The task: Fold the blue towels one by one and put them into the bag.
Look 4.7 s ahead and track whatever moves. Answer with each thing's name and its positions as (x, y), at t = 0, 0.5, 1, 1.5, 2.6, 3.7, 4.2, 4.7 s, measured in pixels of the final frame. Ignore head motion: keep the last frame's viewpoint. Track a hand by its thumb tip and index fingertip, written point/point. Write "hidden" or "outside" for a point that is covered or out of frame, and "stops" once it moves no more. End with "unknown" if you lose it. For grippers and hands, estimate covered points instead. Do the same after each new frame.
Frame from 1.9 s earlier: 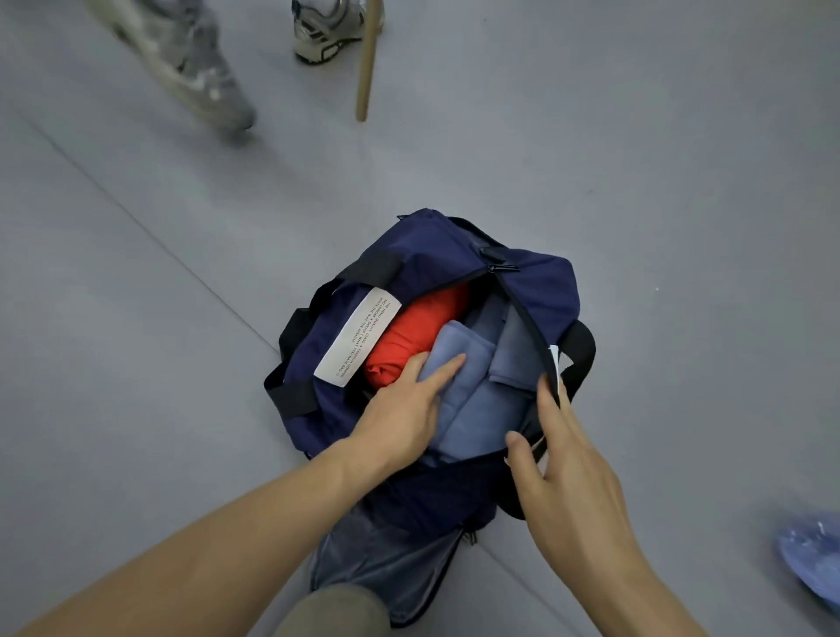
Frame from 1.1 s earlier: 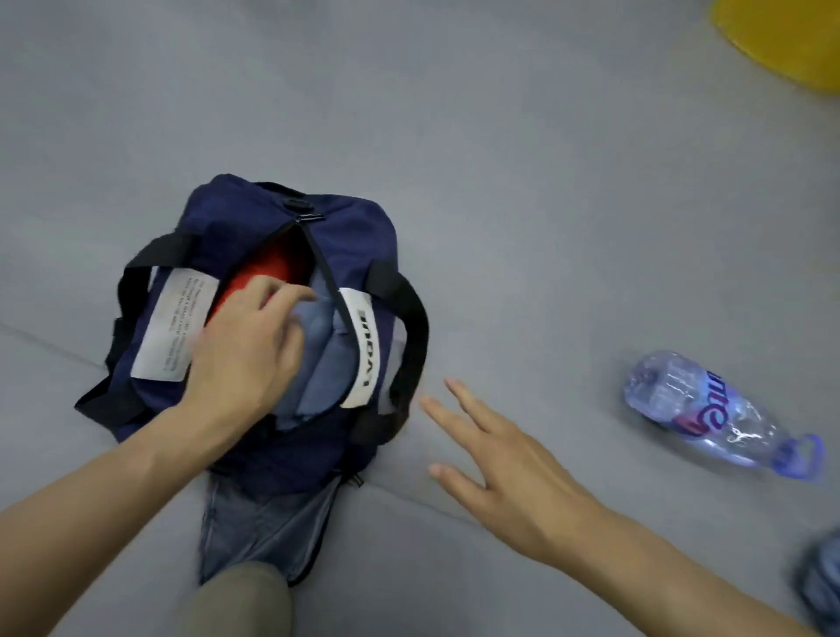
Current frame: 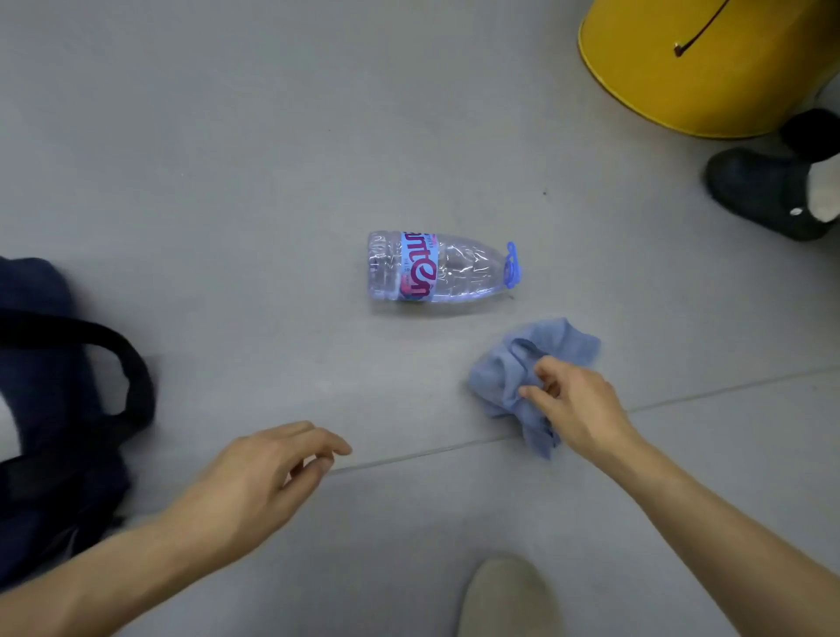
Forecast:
blue yoga fitness towel: (528, 377) hidden hidden hidden outside (259, 409) (253, 436) (282, 380)
left hand: (329, 462)/(349, 456) (155, 475)/(185, 402) unknown
right hand: (525, 389)/(549, 398) (71, 375)/(229, 427) unknown

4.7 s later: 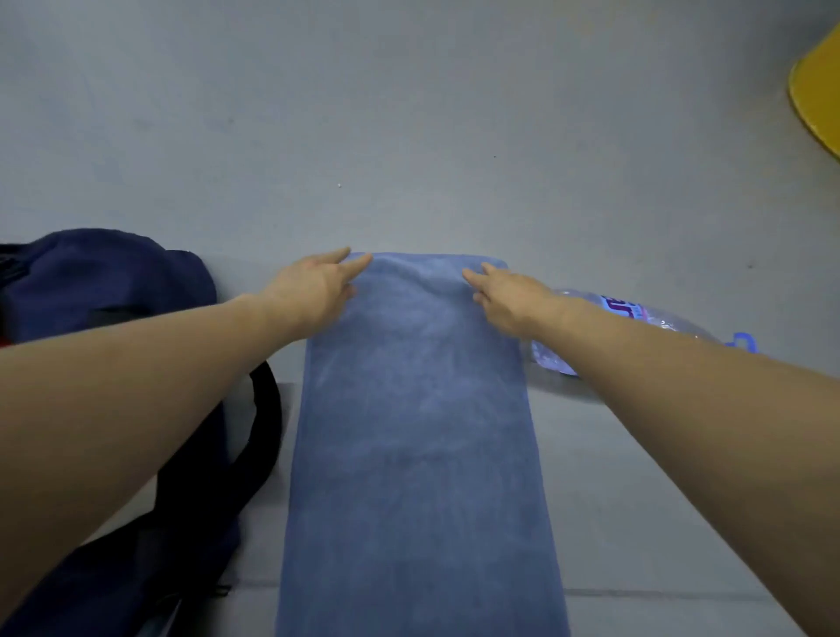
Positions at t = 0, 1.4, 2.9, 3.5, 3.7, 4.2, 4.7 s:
blue yoga fitness towel: (420, 447) outside (417, 589) (430, 576) (428, 557) (422, 636) (423, 636)
left hand: (351, 281)/(365, 245) (242, 607)/(264, 577) (325, 449)/(338, 401) (326, 434)/(325, 433) (317, 422)/(321, 418) outside outside/(356, 618)
right hand: (480, 291)/(468, 268) (574, 591)/(569, 589) (498, 489)/(487, 421) (516, 436)/(516, 430) (526, 423)/(522, 421) outside outside/(469, 589)

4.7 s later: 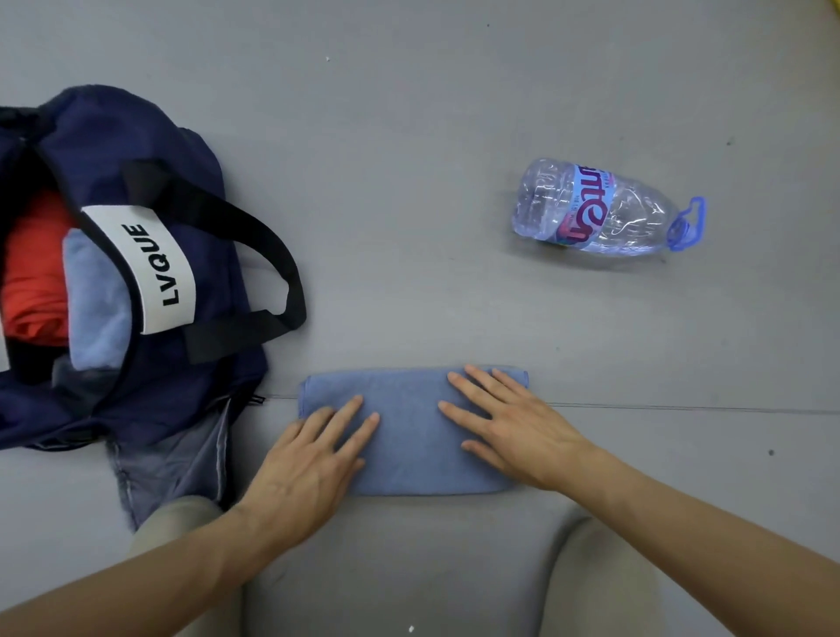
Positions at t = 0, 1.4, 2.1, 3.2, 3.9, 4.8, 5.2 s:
blue yoga fitness towel: (413, 431) (409, 348) (408, 322) (403, 322) (403, 318) (398, 342) (398, 344)
left hand: (354, 458)/(363, 418) (378, 453)/(398, 428) (365, 415)/(374, 397) (378, 382)/(403, 363) (369, 382)/(383, 354) (373, 373)/(387, 345) (378, 391)/(386, 352)
right hand: (469, 441)/(449, 401) (479, 456)/(451, 418) (442, 389)/(454, 387) (444, 404)/(428, 347) (439, 381)/(431, 347) (437, 410)/(422, 351) (448, 391)/(426, 349)

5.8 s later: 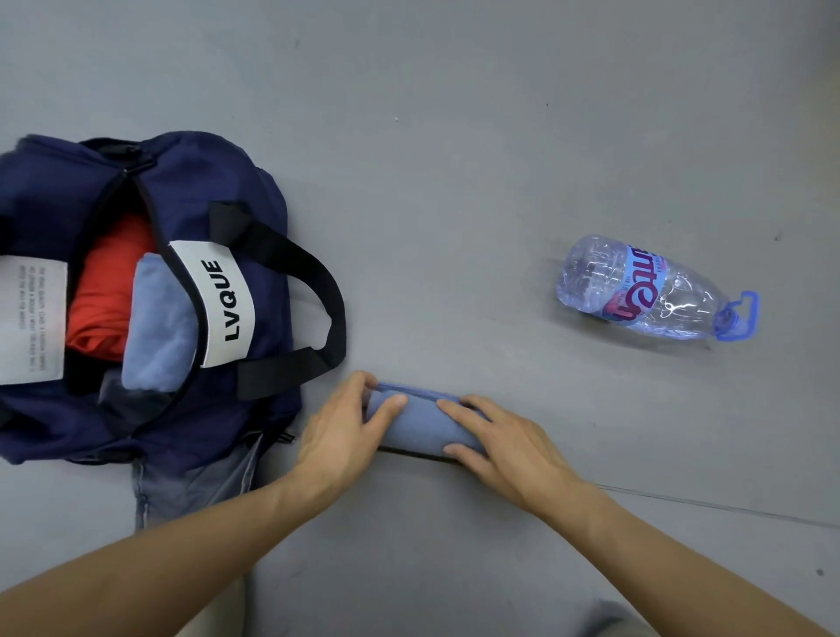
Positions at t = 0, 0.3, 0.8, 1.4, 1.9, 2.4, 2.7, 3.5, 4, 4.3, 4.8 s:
navy duffel bag: (142, 302) (142, 302) (142, 302) (142, 302) (142, 302) (142, 302) (142, 302) (142, 302) (142, 302) (168, 316) (232, 291)
blue yoga fitness towel: (420, 420) (413, 419) (154, 230) outside (139, 279) (174, 260) (215, 261) (151, 241) (448, 238) stops
left hand: (397, 397)/(377, 390) (418, 404)/(423, 415) (96, 175)/(132, 166) outside (128, 269)/(106, 254) (156, 245)/(105, 211) (196, 228)/(182, 219) (162, 295)/(148, 238) (149, 304)/(149, 242) (20, 327)/(34, 302) (9, 277)/(57, 226)
right hand: (447, 443)/(441, 397) (426, 436)/(423, 415) (105, 306)/(8, 107) outside (158, 324)/(160, 280) (163, 288)/(165, 215) (176, 291)/(168, 216) (171, 358)/(208, 281) (176, 341)/(214, 279) (196, 337)/(224, 289) (327, 237)/(343, 206)

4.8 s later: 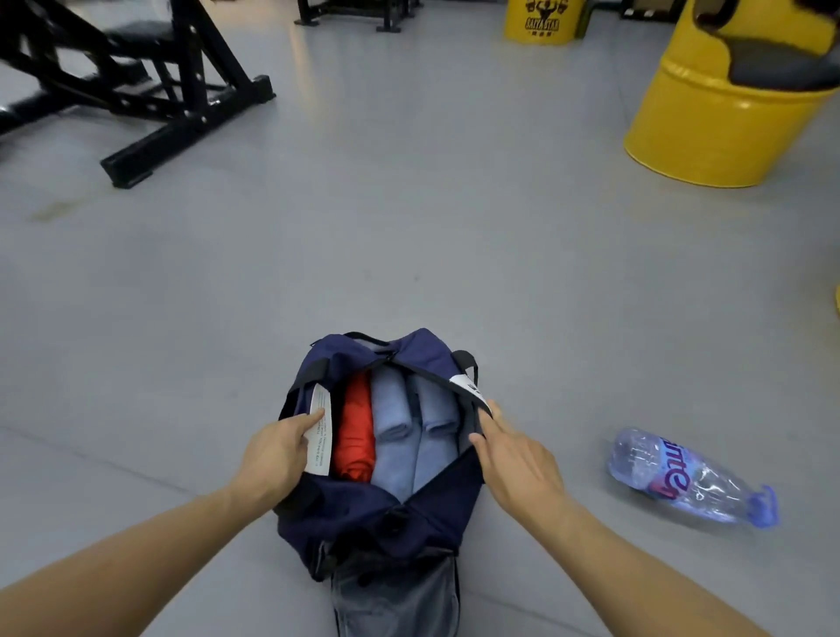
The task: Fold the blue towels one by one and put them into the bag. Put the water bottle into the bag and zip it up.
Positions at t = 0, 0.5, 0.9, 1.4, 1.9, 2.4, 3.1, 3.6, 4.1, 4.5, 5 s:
navy duffel bag: (383, 447) (503, 471) (495, 471) (495, 471) (495, 471) (495, 471) (495, 471) (495, 471) (495, 471) (495, 471) (503, 460)
clear water bottle with blue cap: (688, 477) (688, 477) (688, 477) (688, 477) (686, 480) (707, 421) outside outside outside outside outside
left hand: (294, 434)/(316, 405) (431, 455)/(450, 423) (453, 482)/(460, 441) (509, 487)/(528, 456) (537, 469)/(560, 444) (580, 476)/(599, 440) outside outside outside/(441, 601) (483, 581)/(501, 532) (507, 555)/(501, 542)
right hand: (476, 431)/(480, 410) (623, 497)/(626, 455) (700, 490)/(692, 477) (720, 455)/(692, 491) (711, 458)/(702, 480) (728, 422)/(773, 402) outside outside outside outside outside/(576, 624)

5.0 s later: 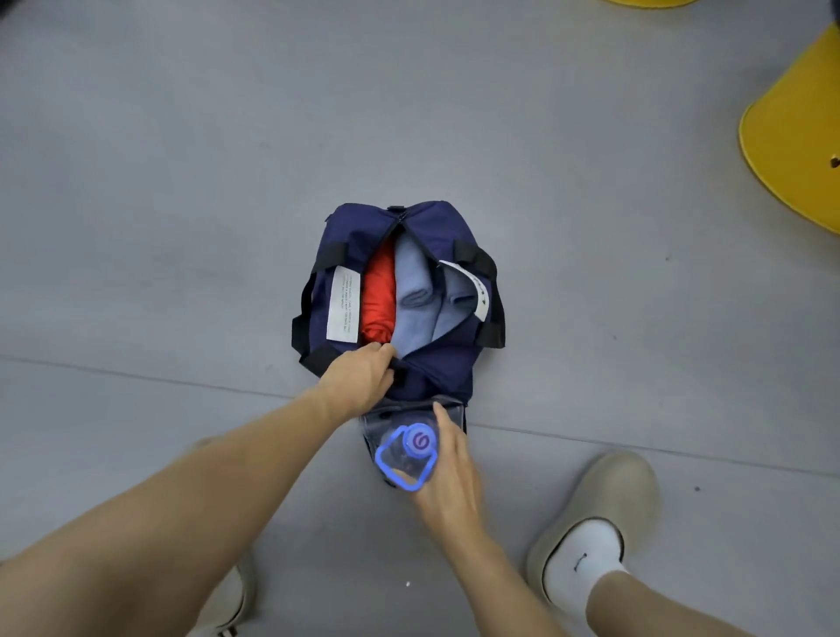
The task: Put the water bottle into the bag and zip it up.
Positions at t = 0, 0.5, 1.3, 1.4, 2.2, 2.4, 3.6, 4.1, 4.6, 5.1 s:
navy duffel bag: (399, 305) (395, 296) (391, 291) (392, 291) (397, 284) (395, 285) (402, 281) (402, 278) (397, 283) (391, 311)
clear water bottle with blue cap: (407, 450) (396, 469) (372, 419) (381, 400) (408, 371) (395, 377) hidden hidden hidden hidden
left hand: (388, 371)/(385, 363) (379, 339)/(375, 335) (367, 333)/(353, 334) (369, 328)/(355, 329) (394, 363)/(374, 358) (392, 357)/(386, 359) (391, 344)/(411, 300) (395, 344)/(411, 305) (391, 360)/(401, 309) (381, 411)/(392, 359)
right hand: (389, 465)/(433, 404) (405, 493)/(408, 427) (367, 445)/(402, 392) (366, 428)/(408, 378) (379, 379)/(436, 375) (393, 397)/(410, 358) (388, 433)/(400, 374) (381, 424)/(396, 383) (386, 427)/(392, 378) (421, 385)/(420, 349)

